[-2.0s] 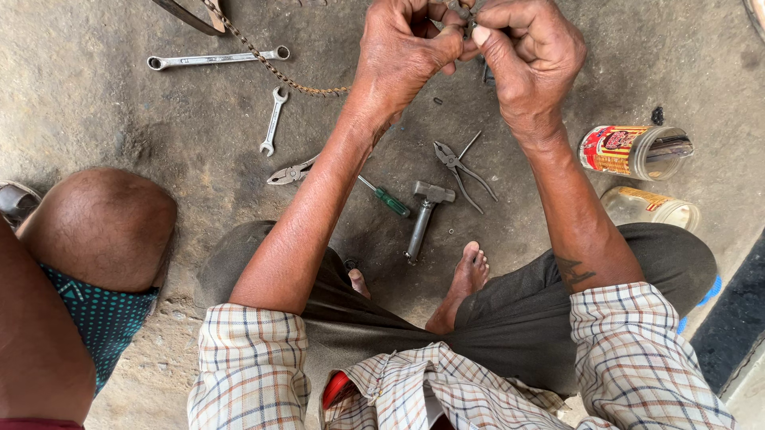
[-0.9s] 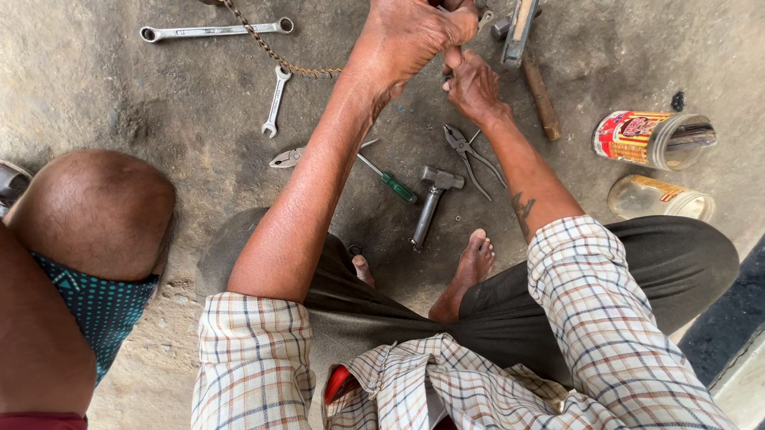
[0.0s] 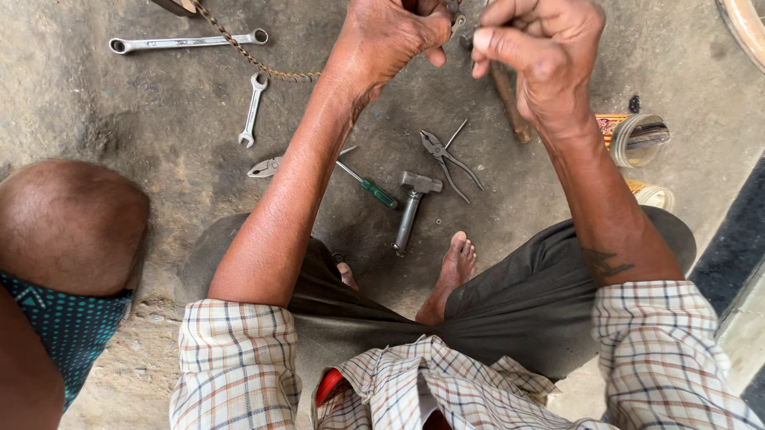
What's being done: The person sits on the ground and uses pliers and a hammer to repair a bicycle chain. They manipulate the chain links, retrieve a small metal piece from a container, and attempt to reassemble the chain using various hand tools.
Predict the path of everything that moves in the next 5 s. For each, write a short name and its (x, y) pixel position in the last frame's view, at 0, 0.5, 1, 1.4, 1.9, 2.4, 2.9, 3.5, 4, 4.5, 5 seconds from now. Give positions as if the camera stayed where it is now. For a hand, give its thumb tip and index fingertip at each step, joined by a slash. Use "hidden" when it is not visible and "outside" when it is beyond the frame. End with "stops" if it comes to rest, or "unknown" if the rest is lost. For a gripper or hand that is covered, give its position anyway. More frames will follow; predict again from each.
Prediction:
rusty bicycle chain: (296, 75) (295, 79) (294, 77) (294, 80) (311, 72) (306, 67) (302, 73) (321, 57) (322, 60) (335, 49) (321, 50)
small metal chain link piece: hidden (460, 31) (457, 26) (457, 32) (474, 21) (469, 30) (474, 26) (489, 15) (494, 6) (492, 2) hidden
left hand: (451, 24)/(445, 29) (452, 22)/(447, 25) (447, 28)/(447, 26) (451, 35)/(452, 23) (469, 39)/(461, 31) (462, 34)/(459, 29) (466, 31)/(462, 21) (481, 17)/(480, 11) (484, 11)/(480, 12) (471, 11)/(455, 17) outside/(440, 9)
right hand: (483, 37)/(483, 31) (471, 18)/(471, 15) (473, 23)/(469, 22) (473, 30)/(472, 27) (491, 23)/(492, 23) (481, 37)/(486, 28) (484, 31)/(489, 23) (502, 9)/(502, 5) (508, 8)/outside (497, 11)/outside (446, 152)/(458, 135)

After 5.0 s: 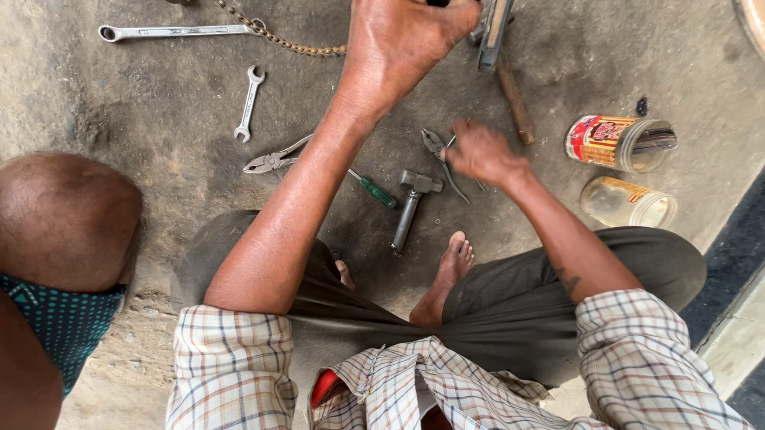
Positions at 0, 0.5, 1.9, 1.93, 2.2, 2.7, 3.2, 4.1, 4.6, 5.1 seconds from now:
rusty bicycle chain: (320, 50) (337, 40) (355, 29) (355, 29) (353, 40) (358, 47) (351, 46) (366, 44) (369, 38) (361, 48)
steel combination pliers: (441, 154) (447, 154) (528, 112) (528, 112) (522, 112) (524, 112) (538, 103) (546, 114) (538, 116) (529, 120)
left hand: outside/(445, 13) outside/(461, 2) (478, 44)/(475, 39) (477, 44)/(476, 40) (475, 53)/(484, 40) (484, 56)/(510, 18) (494, 44)/(507, 25) (491, 48)/(502, 45) (487, 58)/(502, 51) (480, 56)/(484, 59)
right hand: (446, 153)/(459, 136) (452, 183)/(460, 162) (524, 192)/(501, 161) (524, 192)/(501, 163) (514, 193)/(494, 173) (516, 205)/(494, 184) (528, 207)/(503, 177) (528, 219)/(501, 170) (533, 216)/(505, 172) (514, 210)/(493, 169)

